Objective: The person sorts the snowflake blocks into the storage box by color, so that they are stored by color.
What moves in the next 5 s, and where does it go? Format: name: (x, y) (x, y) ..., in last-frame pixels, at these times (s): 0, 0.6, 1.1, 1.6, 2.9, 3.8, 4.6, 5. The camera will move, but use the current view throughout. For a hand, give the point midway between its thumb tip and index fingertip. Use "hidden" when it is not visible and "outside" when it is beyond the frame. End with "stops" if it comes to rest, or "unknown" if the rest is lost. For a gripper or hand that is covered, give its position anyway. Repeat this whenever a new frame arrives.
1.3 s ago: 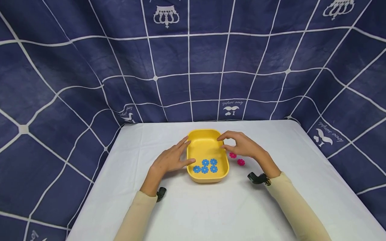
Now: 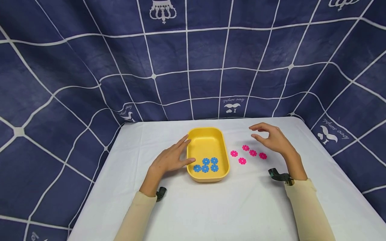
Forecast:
pink snowflake block: (245, 147) (245, 147) (245, 147) (246, 147) (246, 147) (249, 137) (244, 136) (232, 133)
right hand: (251, 134) (248, 139) (245, 144) (244, 150) (245, 149) (248, 139) (242, 139) (230, 136)

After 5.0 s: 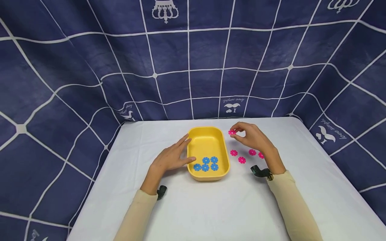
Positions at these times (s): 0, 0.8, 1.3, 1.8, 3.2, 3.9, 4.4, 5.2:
pink snowflake block: (232, 133) (214, 134) (207, 137) (200, 139) (197, 143) stops
right hand: (230, 135) (212, 137) (205, 140) (197, 142) (194, 146) (194, 144) (195, 138) (203, 135)

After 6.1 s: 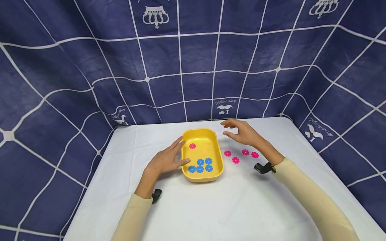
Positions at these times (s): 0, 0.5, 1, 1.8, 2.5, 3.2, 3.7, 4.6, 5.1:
pink snowflake block: (245, 152) (245, 152) (245, 152) (245, 152) (246, 152) (246, 151) (247, 151) (246, 143) (237, 141)
right hand: (221, 130) (229, 130) (238, 130) (241, 140) (243, 150) (243, 153) (243, 153) (244, 144) (235, 142)

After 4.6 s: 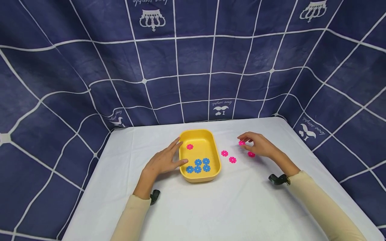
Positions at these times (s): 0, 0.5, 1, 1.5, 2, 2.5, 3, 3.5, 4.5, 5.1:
pink snowflake block: (242, 143) (234, 140) (220, 138) (208, 139) (199, 138) (192, 137) (194, 142) (196, 146) stops
right hand: (240, 144) (231, 142) (217, 140) (204, 141) (195, 141) (188, 140) (191, 144) (192, 149) stops

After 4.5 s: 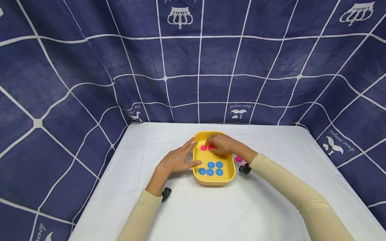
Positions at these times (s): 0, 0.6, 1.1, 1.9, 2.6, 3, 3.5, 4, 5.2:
right hand: (207, 150) (207, 149) (211, 143) (224, 139) (244, 141) (261, 144) (277, 148) (281, 150) (267, 164)

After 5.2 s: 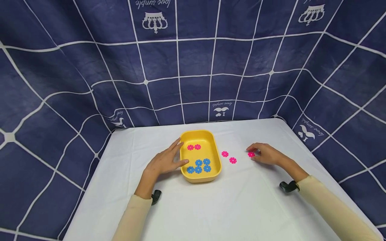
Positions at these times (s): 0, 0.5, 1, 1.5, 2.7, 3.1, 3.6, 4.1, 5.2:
pink snowflake block: (252, 155) (252, 154) (251, 154) (253, 151) (253, 145) (253, 143) (243, 141) (226, 143) (207, 145)
right hand: (249, 156) (249, 157) (249, 156) (251, 153) (252, 147) (252, 145) (241, 144) (225, 145) (205, 149)

